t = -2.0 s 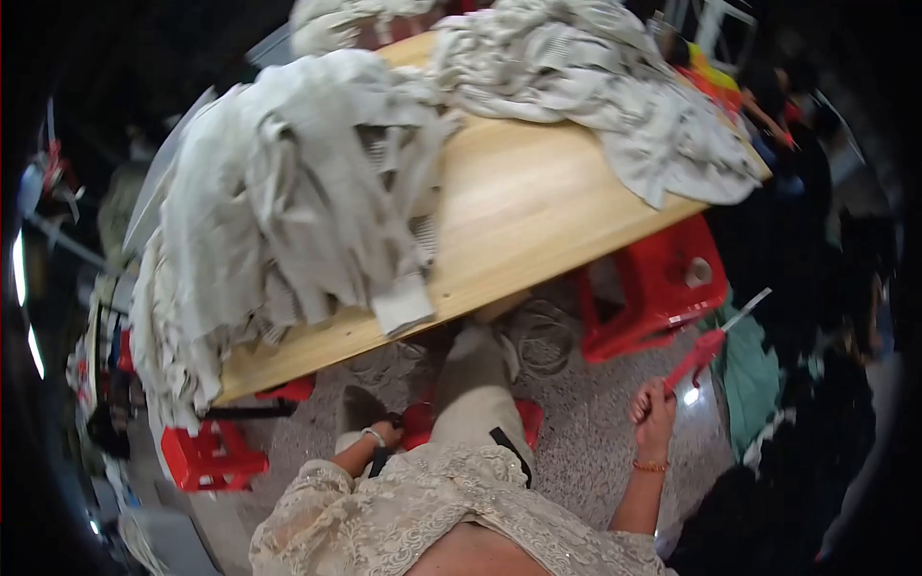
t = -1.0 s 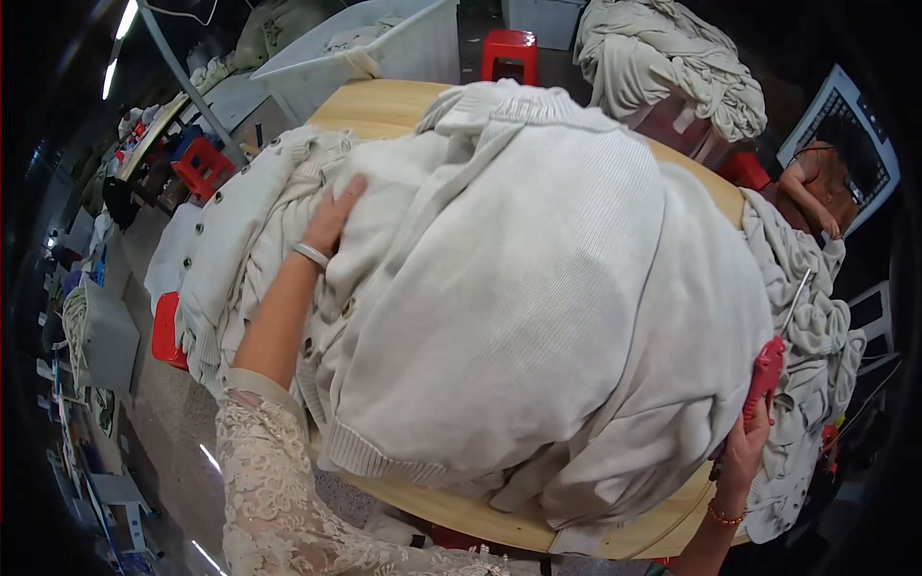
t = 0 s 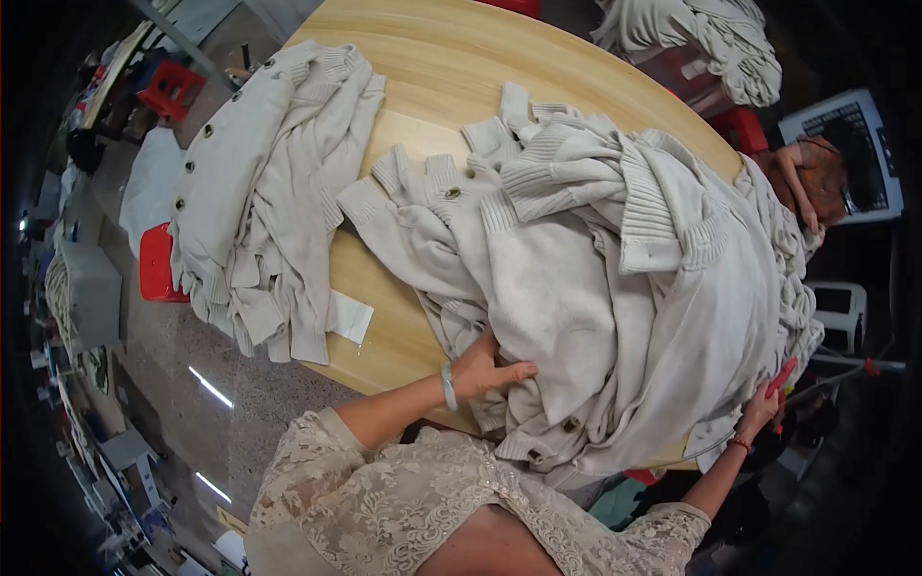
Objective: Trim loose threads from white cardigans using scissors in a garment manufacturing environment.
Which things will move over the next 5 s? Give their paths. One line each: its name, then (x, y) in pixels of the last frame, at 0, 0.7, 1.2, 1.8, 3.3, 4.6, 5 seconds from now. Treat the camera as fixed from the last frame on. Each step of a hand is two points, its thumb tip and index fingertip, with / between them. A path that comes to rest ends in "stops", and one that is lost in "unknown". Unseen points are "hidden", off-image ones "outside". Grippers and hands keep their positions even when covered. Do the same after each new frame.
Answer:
red-handled tool with long metal tip: (781, 379) (628, 401) (636, 442) (704, 497) (655, 463) (631, 469) (625, 479)
white buttoned cardigan: (691, 274) (696, 307) (688, 327) (687, 369) (607, 309) stops
left hand: (532, 369)/(515, 319) (420, 261)/(433, 230) (639, 253)/(682, 267) (708, 207)/(697, 206) (639, 374)/(680, 362) (653, 380)/(664, 378) (652, 377)/(654, 374)
right hand: (765, 380)/(760, 386) (608, 411)/(621, 412) (614, 450)/(624, 450) (682, 506)/(692, 495) (644, 482)/(657, 475) (617, 488)/(636, 476) (618, 496)/(619, 489)

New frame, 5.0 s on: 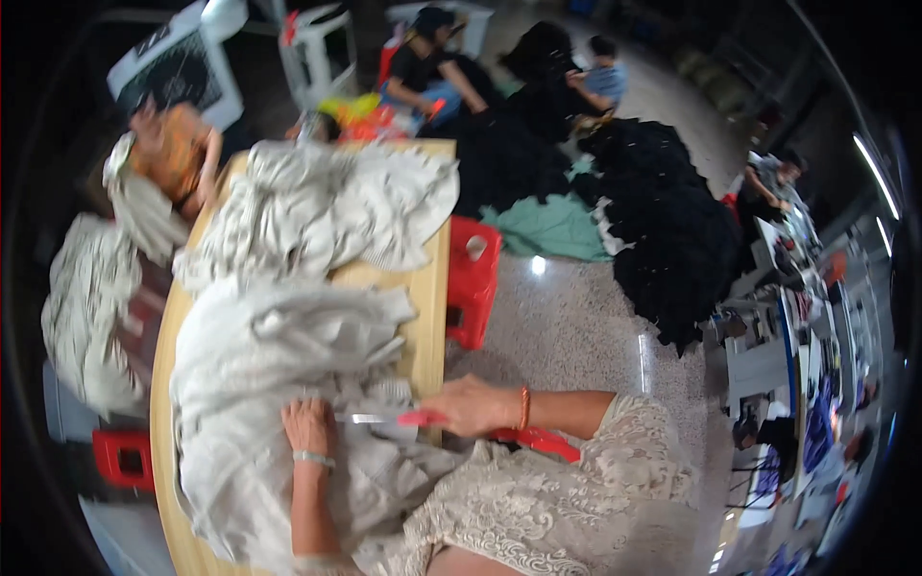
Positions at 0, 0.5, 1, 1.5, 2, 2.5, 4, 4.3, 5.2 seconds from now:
red-handled tool with long metal tip: (415, 419) (427, 401) (385, 418) (298, 487) (305, 423) (329, 429) (403, 479) (372, 464) (260, 509)
white buttoned cardigan: (281, 454) (281, 454) (281, 454) (301, 472) (293, 486) (314, 456) (269, 456) (273, 483) (266, 462)
left hand: (326, 410)/(324, 409) (353, 433)/(328, 405) (288, 456)/(244, 435) (242, 536)/(224, 532) outside (194, 420)/(181, 417) (175, 517)/(171, 507) (212, 536)/(205, 527) (217, 530)/(206, 520)
right hand: (435, 421)/(434, 411) (443, 406)/(424, 393) (400, 427)/(380, 413) (306, 492)/(290, 483) (305, 441)/(325, 425) (339, 442)/(348, 430) (420, 477)/(407, 464) (381, 461)/(358, 454) (277, 517)/(263, 501)

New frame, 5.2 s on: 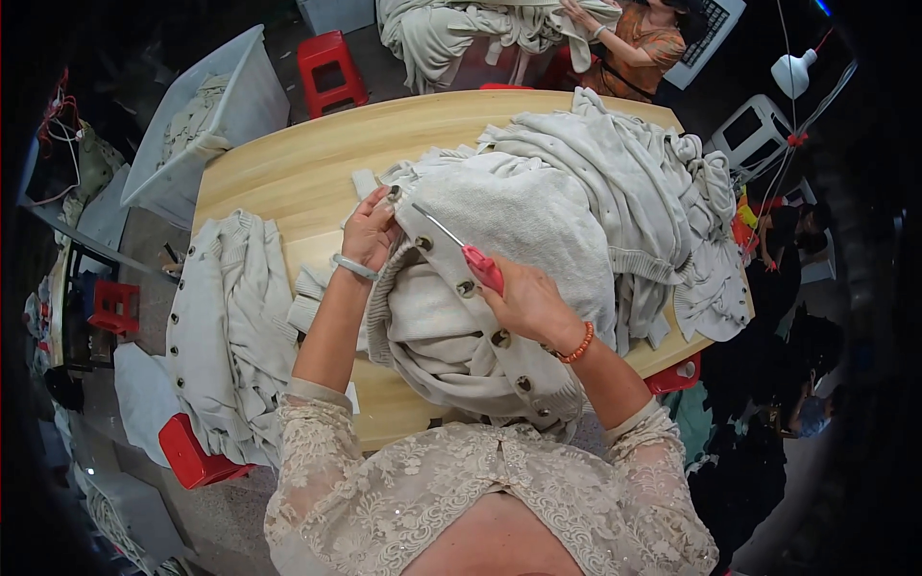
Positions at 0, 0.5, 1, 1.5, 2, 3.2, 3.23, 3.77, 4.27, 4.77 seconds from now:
red-handled tool with long metal tip: (481, 266) (531, 314) (505, 315) (551, 331) (548, 350) (593, 387) (597, 388) (595, 418) (610, 417) (624, 435)
white buttoned cardigan: (497, 252) (503, 262) (498, 264) (505, 267) (511, 271) (518, 283) (518, 285) (521, 285) (514, 292) (518, 292)
left hand: (387, 203)/(389, 188) (411, 236)/(420, 237) (402, 234)/(416, 225) (433, 271)/(444, 280) (437, 283)/(451, 274) (492, 370)/(500, 374) (499, 376)/(505, 377) (499, 378)/(517, 375) (524, 405)/(531, 405) (530, 411)/(541, 403)
right hand: (486, 291)/(491, 269) (530, 332)/(535, 313) (505, 334)/(514, 320) (547, 348)/(553, 334) (551, 368)/(557, 353) (591, 406)/(588, 391) (593, 406)/(591, 390) (598, 432)/(600, 414) (610, 431)/(609, 414) (627, 452)/(635, 438)

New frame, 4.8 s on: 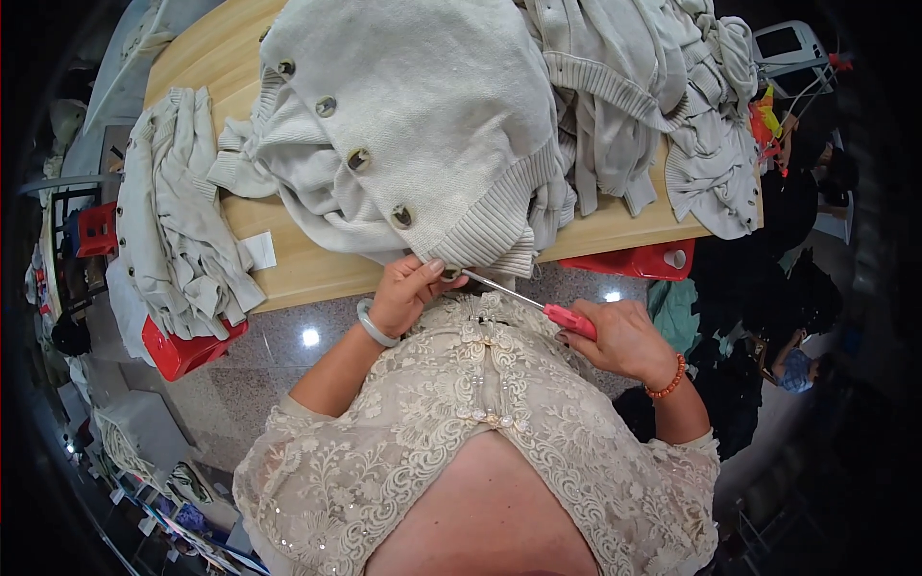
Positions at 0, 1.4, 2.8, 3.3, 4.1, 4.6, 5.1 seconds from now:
red-handled tool with long metal tip: (565, 318) (533, 195) (284, 249) (392, 78) (465, 84) (526, 104) (610, 121)
white buttoned cardigan: (418, 108) (393, 103) (362, 164) (234, 347) (117, 232) (156, 167) (156, 167)
white buttoned cardigan: hidden hidden (364, 16) (364, 16) (364, 16) (364, 16) outside
left hand: (435, 264)/(456, 255) (343, 168)/(356, 151) (377, 280)/(309, 217) (110, 390)/(103, 347) (53, 193)/(37, 200) (325, 83)/(324, 22) (188, 77)/(197, 52)
right hand: (565, 343)/(580, 325) (514, 207)/(533, 210) (349, 324)/(297, 262) (410, 142)/(425, 109) (454, 127)/(460, 95) (470, 146)/(522, 109) (566, 152)/(603, 127)

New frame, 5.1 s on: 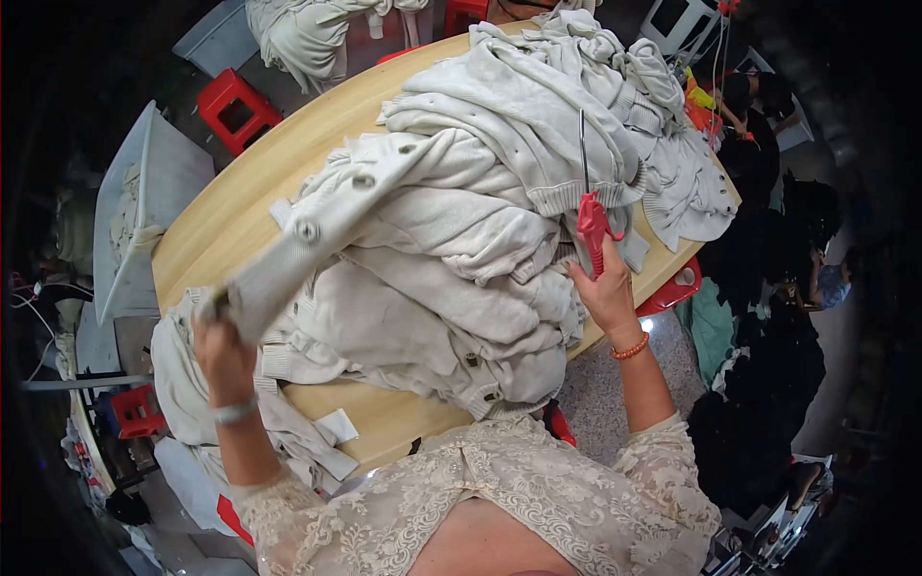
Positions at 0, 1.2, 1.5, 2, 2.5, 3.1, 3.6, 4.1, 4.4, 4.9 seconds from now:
red-handled tool with long metal tip: (592, 220) (600, 202) (552, 201) (582, 223) (548, 165) (613, 121) (525, 134) (444, 92) (451, 97) (759, 85)
white buttoned cardigan: (396, 187) (457, 161) (440, 179) (466, 169) (472, 237) (461, 256) (456, 267) (449, 267) (464, 265) (538, 250)
left hand: (226, 309)/(223, 283) (381, 401)/(371, 388) (427, 430)/(404, 367) (418, 185)/(412, 185) (507, 417)/(503, 414) (362, 431)/(358, 420) (389, 408)/(377, 382) (423, 464)/(425, 452) (447, 452)/(460, 437) (454, 455)/(460, 443)
right hand: (569, 263)/(588, 228) (593, 241)/(591, 232) (553, 235)/(552, 228) (581, 253)/(581, 244) (535, 225)/(549, 184) (595, 171)/(585, 165) (512, 180)/(513, 157) (422, 140)/(457, 138) (455, 141)/(472, 143) (728, 106)/(723, 118)

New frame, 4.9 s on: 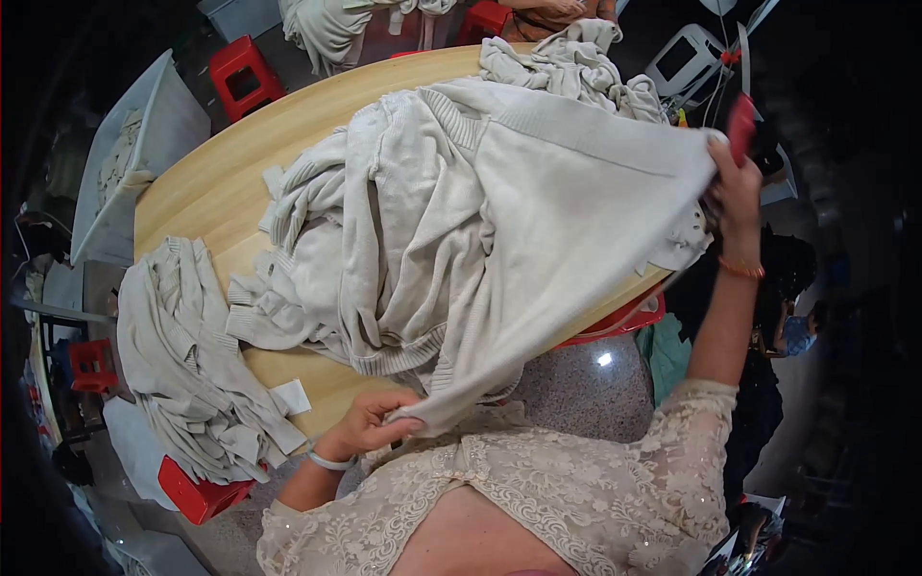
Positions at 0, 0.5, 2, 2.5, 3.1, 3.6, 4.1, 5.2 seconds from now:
red-handled tool with long metal tip: (740, 122) (532, 104) (485, 317) (451, 369) (448, 409) (446, 386) (485, 224) (426, 71)
white buttoned cardigan: (526, 223) (458, 228) (444, 233) (439, 243) (440, 247) (427, 238) (435, 249) (432, 202)
left hand: (414, 422)/(422, 410) (366, 359)/(357, 338) (411, 331)/(401, 286) (395, 359)/(384, 338) (382, 369)/(385, 357) (379, 372)/(382, 358) (379, 378)/(382, 366) (470, 352)/(480, 335)
right hand: (710, 137)/(704, 148) (531, 130)/(549, 123) (513, 338)/(513, 316) (477, 390)/(474, 369) (483, 410)/(479, 394) (481, 392)/(477, 372) (507, 253)/(512, 235) (410, 130)/(445, 114)

